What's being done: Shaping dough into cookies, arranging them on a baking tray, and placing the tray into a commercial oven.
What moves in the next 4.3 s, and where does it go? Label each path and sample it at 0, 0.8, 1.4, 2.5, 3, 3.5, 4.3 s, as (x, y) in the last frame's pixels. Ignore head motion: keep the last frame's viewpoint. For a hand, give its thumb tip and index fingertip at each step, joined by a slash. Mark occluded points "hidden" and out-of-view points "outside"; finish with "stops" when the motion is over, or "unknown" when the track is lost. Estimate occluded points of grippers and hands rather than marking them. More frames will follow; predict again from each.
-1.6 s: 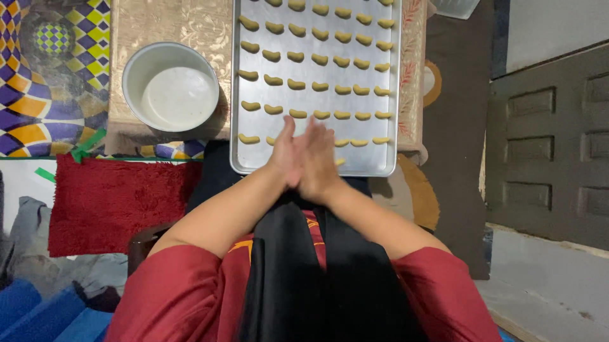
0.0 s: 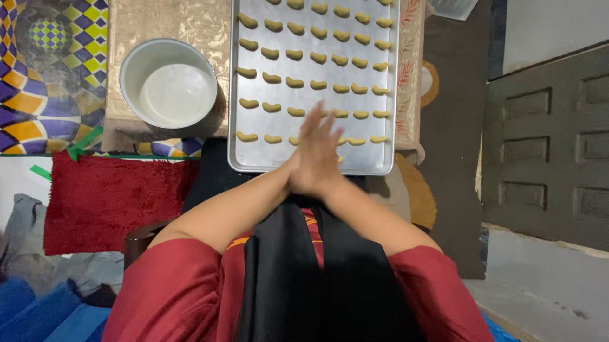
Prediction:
left hand: (285, 111)/(338, 131) (290, 158)/(308, 128) (299, 124)/(334, 141) (294, 116)/(337, 131) (293, 121)/(340, 137) (288, 116)/(327, 116) (286, 123)/(337, 122)
right hand: (292, 155)/(309, 115) (284, 165)/(313, 117) (310, 154)/(321, 110) (318, 145)/(322, 119) (291, 162)/(313, 113) (313, 135)/(345, 101) (306, 138)/(348, 102)

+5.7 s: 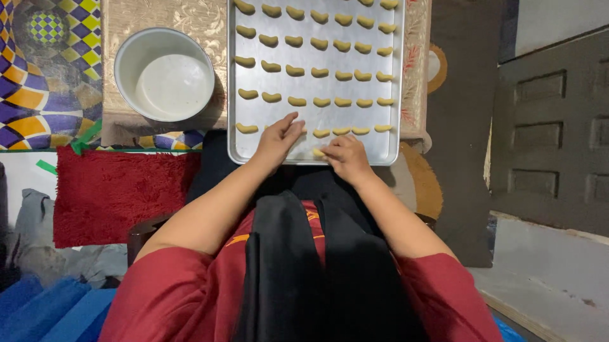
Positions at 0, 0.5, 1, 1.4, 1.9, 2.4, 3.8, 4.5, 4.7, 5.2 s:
metal baking tray of cookies: (315, 68) (315, 68) (315, 68) (315, 68) (315, 68) (313, 64) (320, 25) (324, 8) (321, 9) (314, 20)
yellow cookie dough piece: (319, 153) (311, 152) (315, 151) (311, 150) (306, 152) (344, 125) stops
yellow cookie dough piece: hidden hidden (333, 152) (326, 150) (327, 151) (364, 118) stops
left hand: (303, 127)/(298, 114) (303, 156)/(306, 143) (305, 155)/(307, 153) (300, 151)/(300, 154) (296, 156)/(298, 149) (236, 117)/(226, 98) (264, 80)/(260, 75) (264, 100)/(258, 89) (264, 103)/(259, 91) (250, 94)/(246, 83)
right hand: (322, 155)/(322, 150) (320, 156)/(317, 148) (335, 157)/(334, 148) (329, 156)/(327, 149) (332, 155)/(331, 143) (369, 131)/(378, 119) (406, 56)/(404, 63) (411, 28)/(407, 33) (404, 25)/(402, 30) (393, 31)/(392, 35)

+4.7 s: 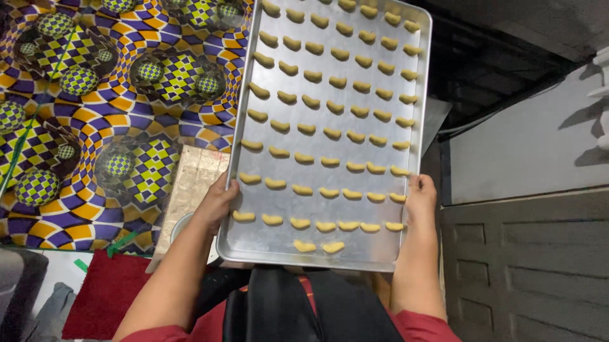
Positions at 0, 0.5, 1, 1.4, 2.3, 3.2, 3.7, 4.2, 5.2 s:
metal baking tray of cookies: (330, 123) (321, 129) (330, 129) (324, 133) (319, 146) (302, 93) (324, 95) (348, 112) (392, 85)
left hand: (237, 178)/(242, 165) (227, 163)/(233, 152) (244, 164)/(249, 155) (227, 155)/(236, 149) (212, 155)/(225, 149) (196, 85)/(212, 84) (220, 80)/(236, 77) (250, 84)/(264, 82) (339, 29)/(343, 39)
right hand: (415, 176)/(411, 178) (400, 176)/(399, 179) (408, 178)/(408, 182) (396, 193)/(396, 197) (388, 226)/(390, 229) (373, 191)/(372, 193) (385, 202)/(384, 206) (396, 216)/(395, 223) (422, 188)/(435, 199)

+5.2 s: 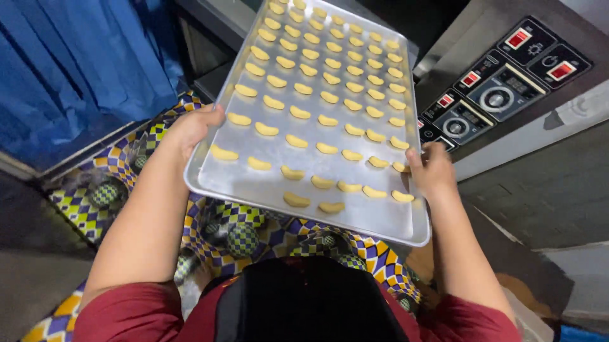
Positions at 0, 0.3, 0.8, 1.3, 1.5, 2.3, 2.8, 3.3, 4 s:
metal baking tray of cookies: (319, 109) (328, 97) (347, 72) (387, 49) (394, 57) (391, 32) (391, 32) (391, 32) hidden
steel oven door with window: (224, 19) (224, 19) (224, 19) (224, 19) (224, 19) (224, 19) (293, 88) (299, 92) (334, 49)
left hand: (230, 108)/(236, 108) (242, 92)/(240, 86) (260, 155)/(267, 151) (326, 61)/(326, 69) (332, 66)/(333, 71) (239, 171)/(251, 174) (275, 159)/(268, 159) (270, 167)/(267, 167) (316, 66)/(319, 38)
right hand: (409, 154)/(420, 150) (355, 236)/(361, 232) (371, 209)/(368, 206) (390, 117)/(383, 110) (394, 118)/(390, 113) (289, 214)/(286, 208) (321, 209)/(323, 208) (324, 213)/(333, 214) (373, 127)/(405, 127)

